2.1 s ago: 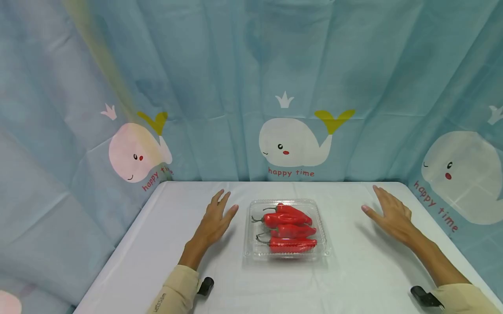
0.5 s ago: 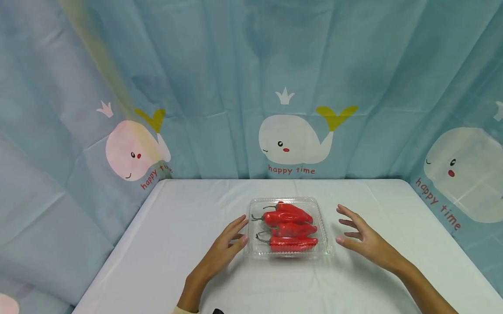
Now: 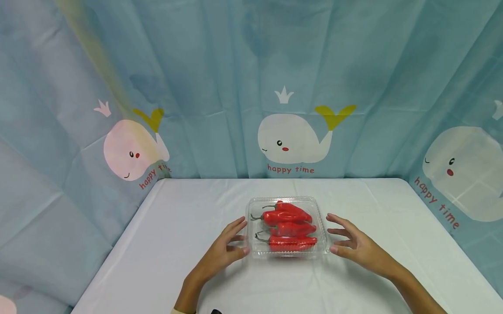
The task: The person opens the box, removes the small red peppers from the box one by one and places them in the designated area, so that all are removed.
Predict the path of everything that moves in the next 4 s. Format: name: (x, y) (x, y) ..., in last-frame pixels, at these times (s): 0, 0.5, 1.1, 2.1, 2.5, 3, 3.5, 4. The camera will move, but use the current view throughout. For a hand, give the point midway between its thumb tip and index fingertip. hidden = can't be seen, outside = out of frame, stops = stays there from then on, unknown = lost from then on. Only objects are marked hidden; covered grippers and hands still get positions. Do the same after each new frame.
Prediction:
right hand: (326, 233) (323, 239) stops

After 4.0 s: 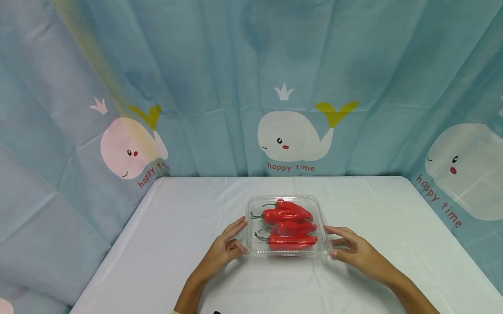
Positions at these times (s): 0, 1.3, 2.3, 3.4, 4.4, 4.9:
right hand: (323, 241) (325, 242) (323, 242) (325, 239) (324, 223) (322, 210)

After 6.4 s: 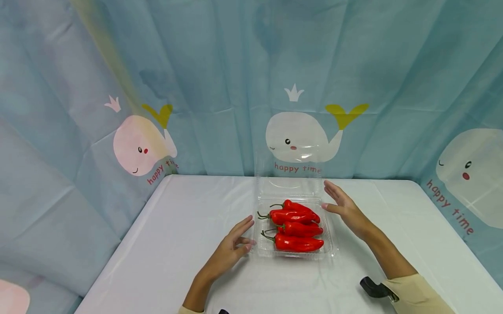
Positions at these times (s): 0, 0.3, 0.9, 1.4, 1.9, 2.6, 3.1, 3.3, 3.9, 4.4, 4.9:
left hand: (248, 235) (248, 235) (248, 235) (248, 235) (247, 234) (249, 224) stops
right hand: (320, 194) (318, 196) (316, 199) (317, 199) (320, 202) (317, 206) (312, 209) (309, 212) (300, 222) (296, 225) (294, 228)

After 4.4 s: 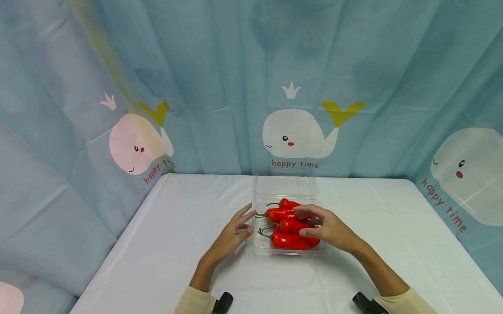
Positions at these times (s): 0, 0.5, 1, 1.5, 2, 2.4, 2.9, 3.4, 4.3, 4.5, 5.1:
red chili pepper: (287, 215) (287, 215) (287, 215) (287, 215) (287, 215) (287, 216) (287, 216) (287, 216) (293, 216) (296, 214) (301, 211)
right hand: (293, 223) (291, 226) (289, 228) (291, 226) (289, 222) (287, 220) (286, 220) (286, 219) (292, 218) (295, 217) (301, 213)

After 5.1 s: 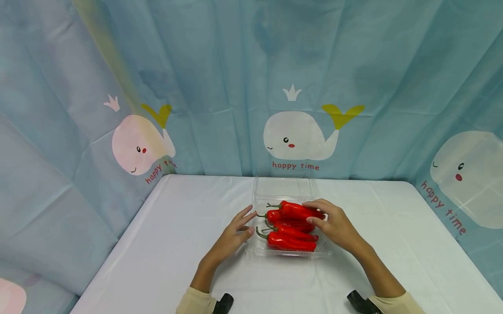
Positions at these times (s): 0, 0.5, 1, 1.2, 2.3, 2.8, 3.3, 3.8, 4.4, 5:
red chili pepper: (301, 212) (307, 209) (317, 204) (322, 203) (356, 198) (358, 205) (353, 210) (353, 210) (352, 208) (350, 206)
right hand: (301, 214) (307, 213) (318, 207) (323, 205) (359, 197) (360, 205) (355, 212) (355, 213) (355, 210) (353, 209)

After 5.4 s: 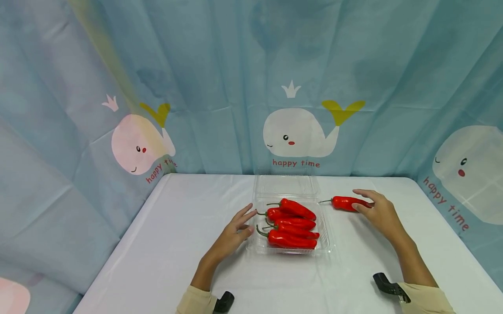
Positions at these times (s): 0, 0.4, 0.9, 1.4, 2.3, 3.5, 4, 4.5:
right hand: (351, 200) (343, 193) (328, 195) (309, 208) (290, 230) (284, 241) (285, 242) (289, 236)

